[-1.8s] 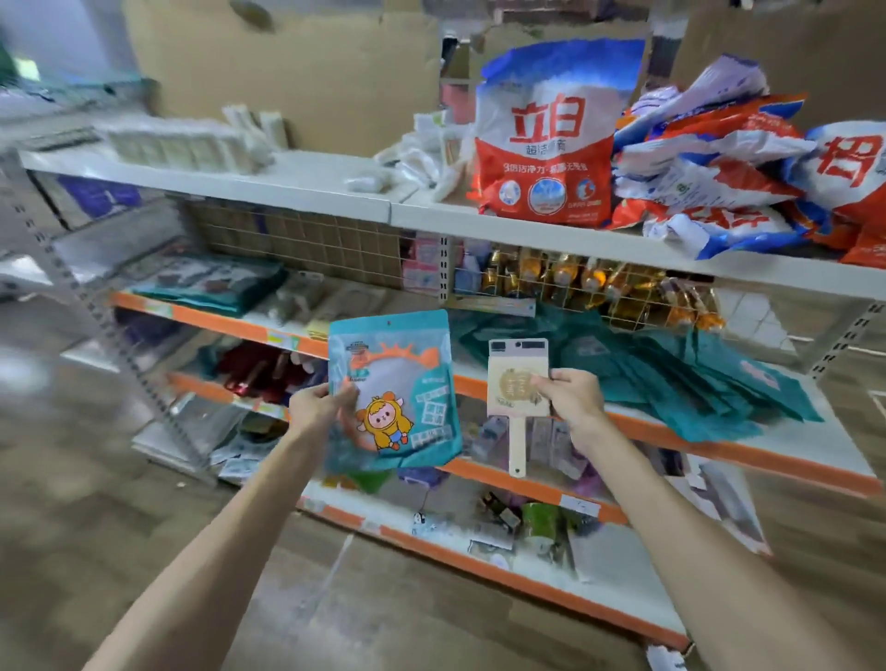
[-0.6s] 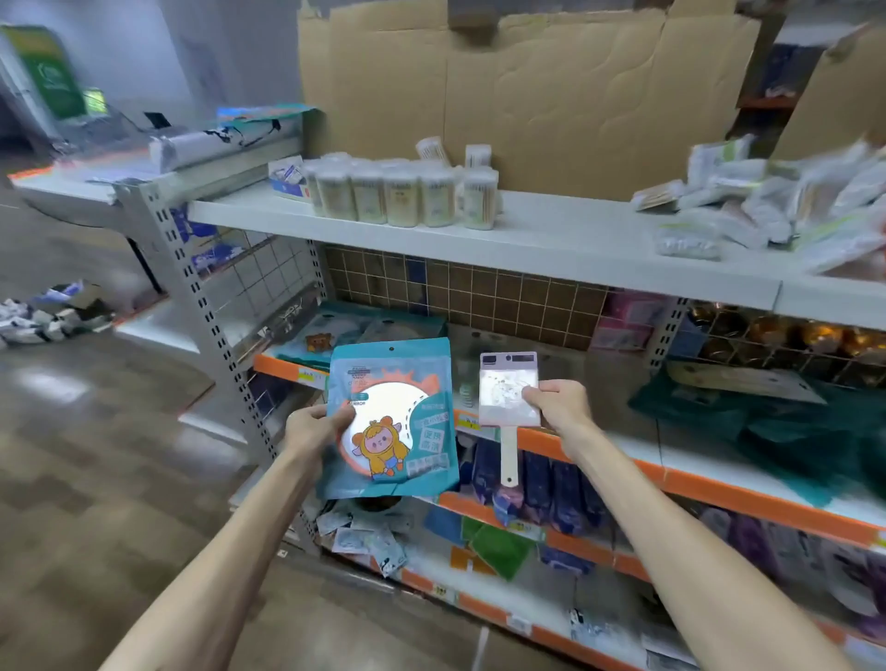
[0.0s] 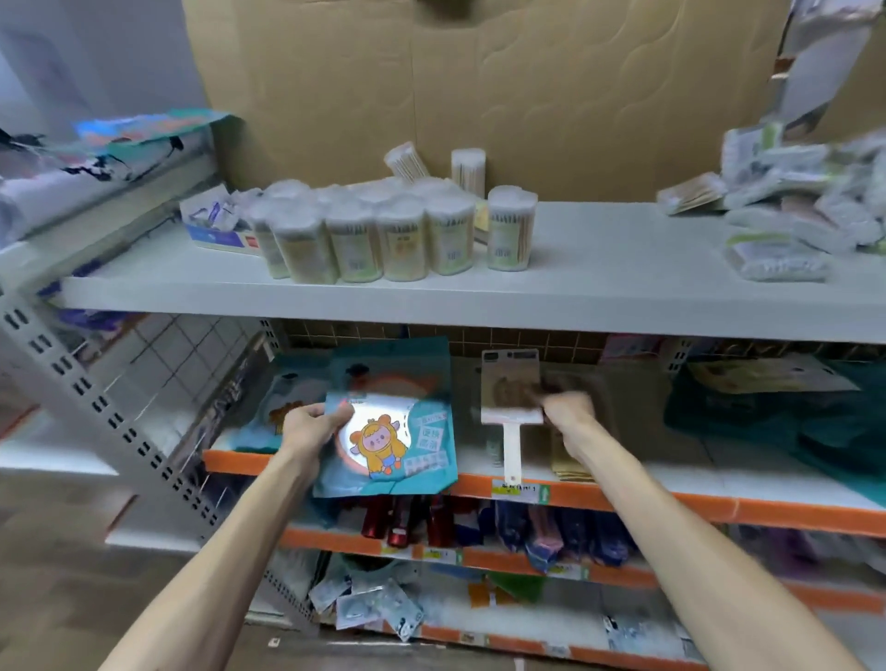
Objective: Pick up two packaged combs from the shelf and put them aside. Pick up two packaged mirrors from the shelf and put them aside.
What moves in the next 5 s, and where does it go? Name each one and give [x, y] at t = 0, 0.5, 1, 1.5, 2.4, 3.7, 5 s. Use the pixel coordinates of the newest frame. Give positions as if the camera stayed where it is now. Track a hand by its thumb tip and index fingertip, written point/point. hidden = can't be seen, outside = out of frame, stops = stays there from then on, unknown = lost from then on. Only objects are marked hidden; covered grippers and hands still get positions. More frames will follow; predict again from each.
teal packaged round mirror with cartoon: [388, 418] [381, 391] [387, 384] [383, 387] [381, 397] [374, 411] hidden
small cream square mirror with handle: [511, 397] [512, 384] [496, 392] [491, 395] [481, 390] [480, 399] hidden
left hand: [356, 410]/[350, 420] [360, 368]/[355, 370] [365, 369]/[363, 373] [360, 372]/[361, 374] [359, 377]/[358, 380] [547, 458]/[562, 391] outside
right hand: [521, 388]/[537, 393] [531, 368]/[540, 377] [513, 385]/[519, 386] [521, 393]/[525, 395] [508, 380]/[512, 381] [621, 493]/[657, 434] outside

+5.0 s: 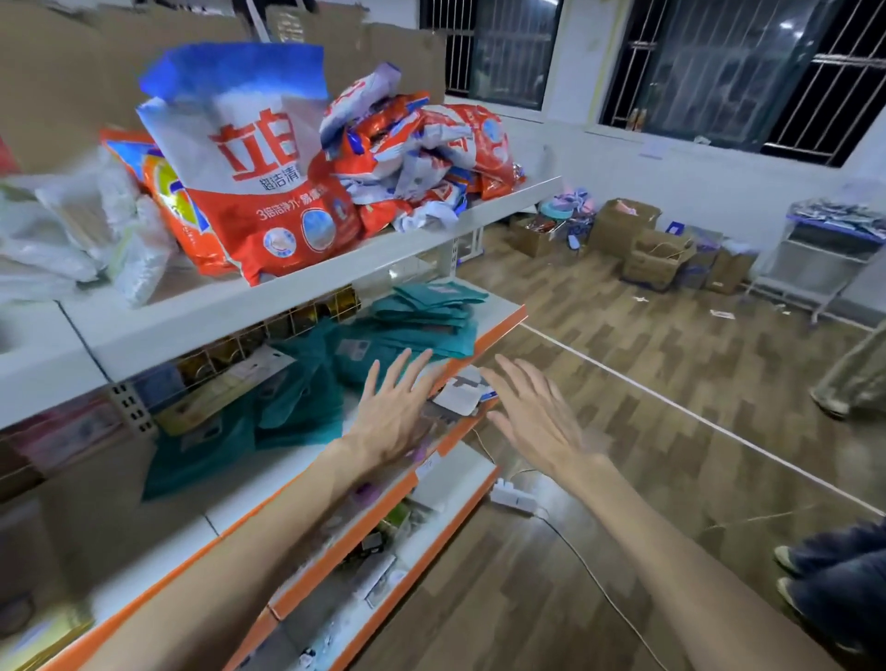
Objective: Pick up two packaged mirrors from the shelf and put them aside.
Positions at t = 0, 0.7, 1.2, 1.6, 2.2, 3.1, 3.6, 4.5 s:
yellow packaged oval hand mirror: [226, 389] [226, 389] [226, 389] [226, 389] [237, 385] [256, 393] [257, 395] [288, 395]
teal packaged round mirror with cartoon: [363, 354] [363, 354] [363, 354] [363, 354] [364, 359] [375, 331] [377, 342] [381, 354]
left hand: [441, 415]/[442, 359] [393, 375]/[385, 329] [346, 353]/[327, 327] [287, 386]/[269, 357] [269, 385]/[256, 383] [274, 397]/[274, 400] [276, 404]/[279, 407] [263, 360]/[268, 374]
right hand: [493, 413]/[488, 370] [458, 343]/[443, 312] [413, 332]/[397, 304] [382, 349]/[367, 321] [354, 385]/[348, 355] [392, 307]/[393, 308] [407, 326]/[401, 327] [397, 336]/[407, 339]

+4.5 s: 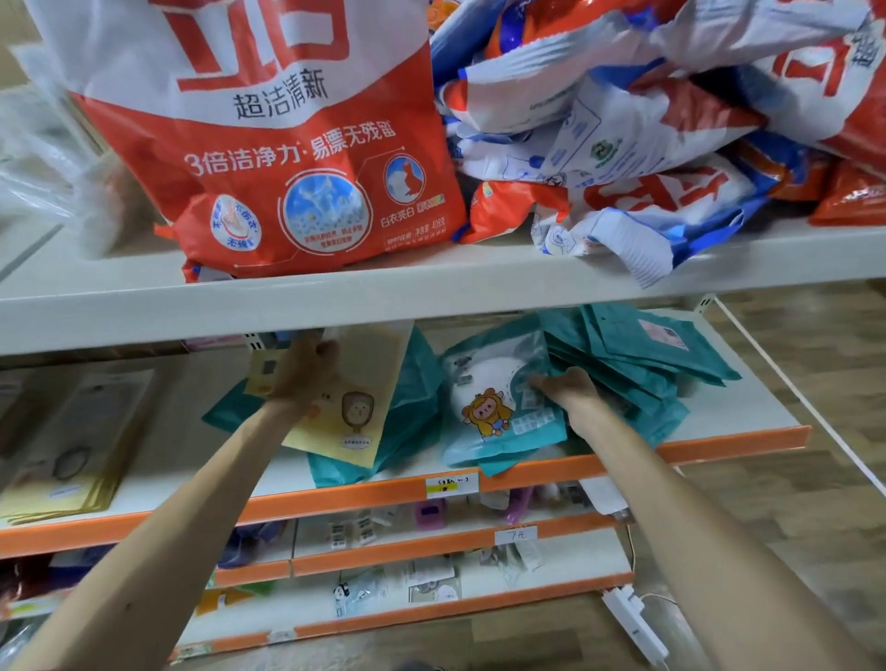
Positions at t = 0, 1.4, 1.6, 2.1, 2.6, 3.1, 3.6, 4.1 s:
yellow packaged oval hand mirror: [350, 392] [205, 590] [101, 666] outside outside [17, 453] [78, 441] [80, 442]
teal packaged round mirror with cartoon: [498, 392] [451, 508] [397, 558] [200, 547] [103, 451] [161, 417] [168, 423] [143, 438]
left hand: [332, 343]/[332, 361] [178, 569]/[179, 584] [70, 644]/[67, 655] outside outside outside [47, 418]/[46, 419] outside/[3, 397]
right hand: [527, 381]/[541, 391] [510, 498]/[506, 509] [463, 536]/[461, 557] [269, 518]/[261, 537] [150, 436]/[152, 446] [184, 404]/[231, 398] [213, 405]/[208, 415] [180, 424]/[197, 425]

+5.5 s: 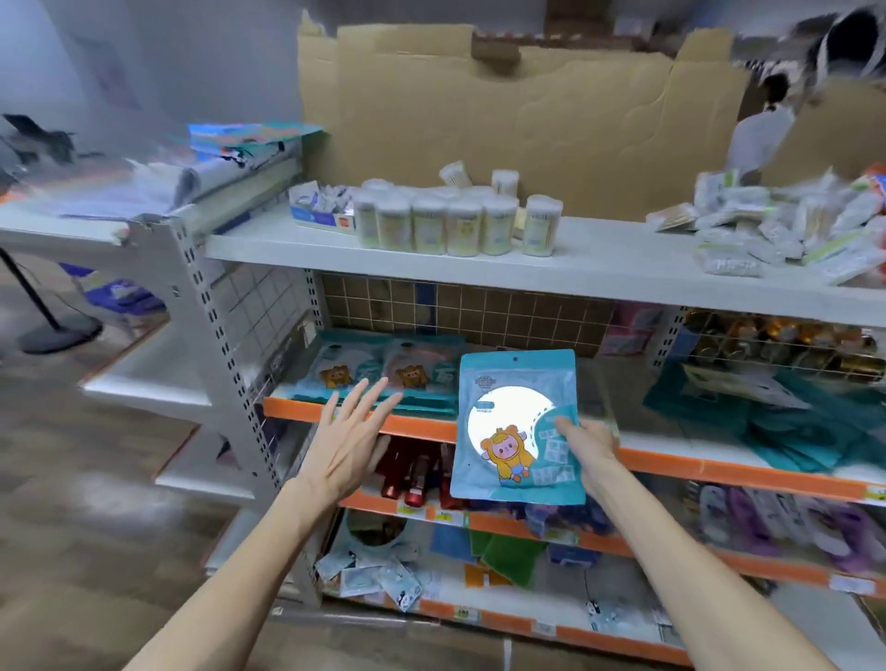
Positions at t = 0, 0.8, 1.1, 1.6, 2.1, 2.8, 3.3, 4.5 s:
teal packaged round mirror with cartoon: [516, 426] [437, 380] [431, 376] [419, 377] [418, 363] [418, 363] hidden hidden
left hand: [384, 442]/[394, 397] [331, 373]/[337, 345] [351, 363]/[361, 331] [355, 353]/[363, 324] [373, 357]/[384, 327] [655, 453]/[697, 407] outside [854, 416]/[858, 378]
right hand: [554, 423]/[551, 430] [462, 375]/[468, 384] [455, 358]/[458, 372] [446, 366]/[454, 373] [437, 362]/[446, 333] [771, 516]/[797, 456] outside outside

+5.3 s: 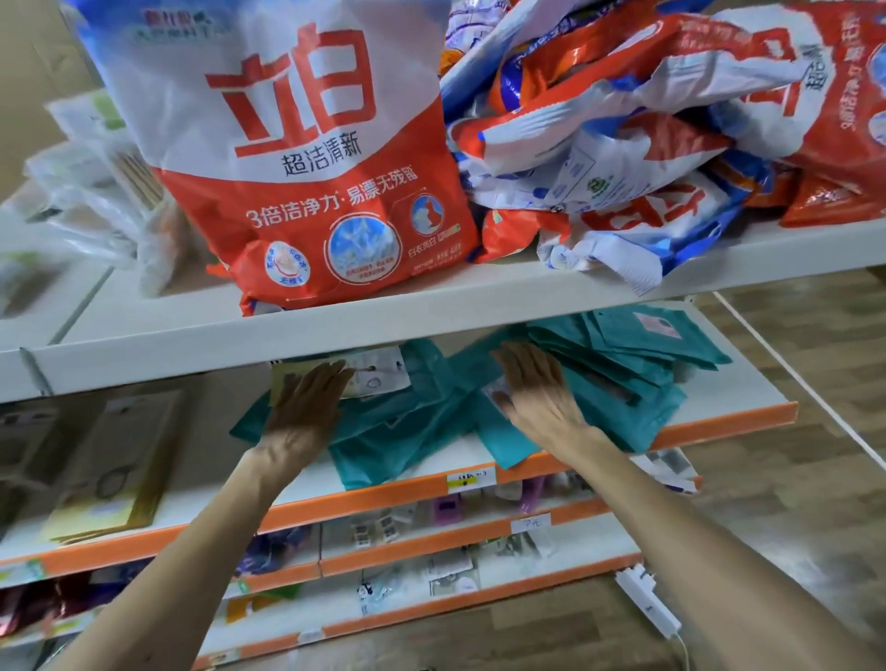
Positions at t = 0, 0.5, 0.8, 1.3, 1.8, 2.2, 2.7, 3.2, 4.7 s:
yellow packaged oval hand mirror: [341, 376] [339, 375] [337, 385] [328, 392] [332, 395] [337, 398] [387, 399] [376, 416] [10, 583]
teal packaged round mirror with cartoon: [504, 412] [504, 412] [509, 390] [486, 388] [488, 388] [492, 412] [498, 415] [499, 419] [260, 487]
left hand: [331, 414]/[344, 373] [326, 409]/[336, 387] [329, 412]/[334, 402] [308, 422]/[319, 416] [325, 416]/[326, 410] [337, 412]/[340, 399] [375, 373]/[375, 391] [366, 394]/[363, 405] outside
right hand: [499, 400]/[505, 360] [480, 444]/[508, 403] [511, 479]/[514, 450] [528, 413]/[516, 391] [536, 383]/[533, 384] [518, 405]/[536, 424] [525, 422]/[534, 418] [527, 408]/[534, 415] [294, 471]/[291, 491]

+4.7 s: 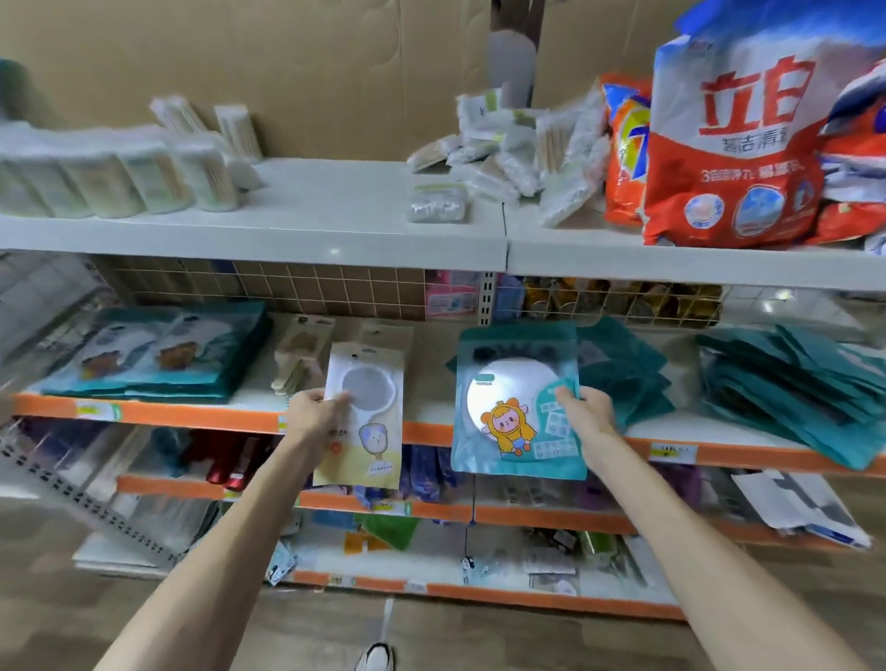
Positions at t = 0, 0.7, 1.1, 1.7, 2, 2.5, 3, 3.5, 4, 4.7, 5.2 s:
yellow packaged oval hand mirror: [361, 415] [376, 366] stops
teal packaged round mirror with cartoon: [518, 401] [477, 367] [454, 362] [351, 426] [234, 440] [71, 389] [93, 349] [109, 342] [94, 343] [30, 339] [30, 339]
left hand: [350, 393]/[346, 408] [362, 346]/[362, 352] [356, 353]/[356, 331] [200, 428]/[201, 370] [80, 462]/[78, 401] outside outside/[9, 317] [28, 326]/[46, 288] [22, 329]/[46, 291] [43, 330]/[62, 289] [176, 384]/[203, 333]
right hand: [559, 392]/[560, 405] [518, 360]/[528, 368] [492, 364]/[504, 368] [404, 418]/[402, 427] [294, 423]/[299, 429] [144, 375]/[140, 385] [142, 340]/[154, 347] [142, 320]/[168, 337] [135, 330]/[149, 334] [82, 336]/[98, 292] [215, 409]/[240, 352]

